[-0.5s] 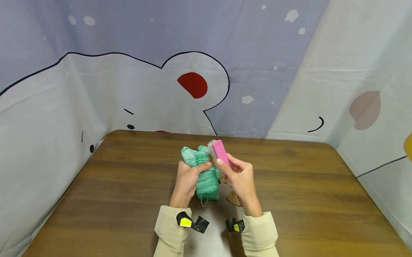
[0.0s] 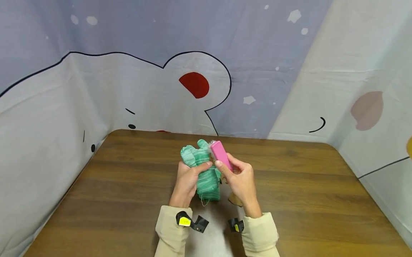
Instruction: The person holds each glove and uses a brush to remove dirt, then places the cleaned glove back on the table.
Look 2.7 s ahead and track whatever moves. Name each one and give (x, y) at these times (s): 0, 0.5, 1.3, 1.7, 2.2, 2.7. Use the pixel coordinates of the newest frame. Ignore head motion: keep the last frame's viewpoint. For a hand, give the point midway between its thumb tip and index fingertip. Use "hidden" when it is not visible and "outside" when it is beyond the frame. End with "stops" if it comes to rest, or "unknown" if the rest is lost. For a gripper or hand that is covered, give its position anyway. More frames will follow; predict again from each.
pink cleaning brush: (225, 163) (225, 163) (224, 162) (227, 163) (244, 160) (223, 162)

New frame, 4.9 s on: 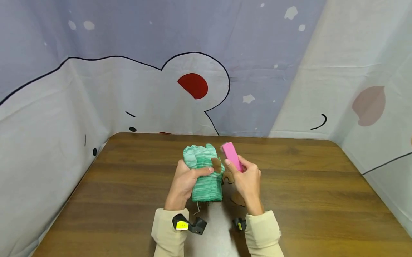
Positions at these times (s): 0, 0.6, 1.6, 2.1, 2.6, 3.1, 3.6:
pink cleaning brush: (235, 163) (225, 162) (245, 160) (225, 162) (220, 163) (222, 164) (250, 163)
right hand: (229, 156) (220, 157) (237, 152) (219, 155) (214, 158) (217, 158) (241, 155)

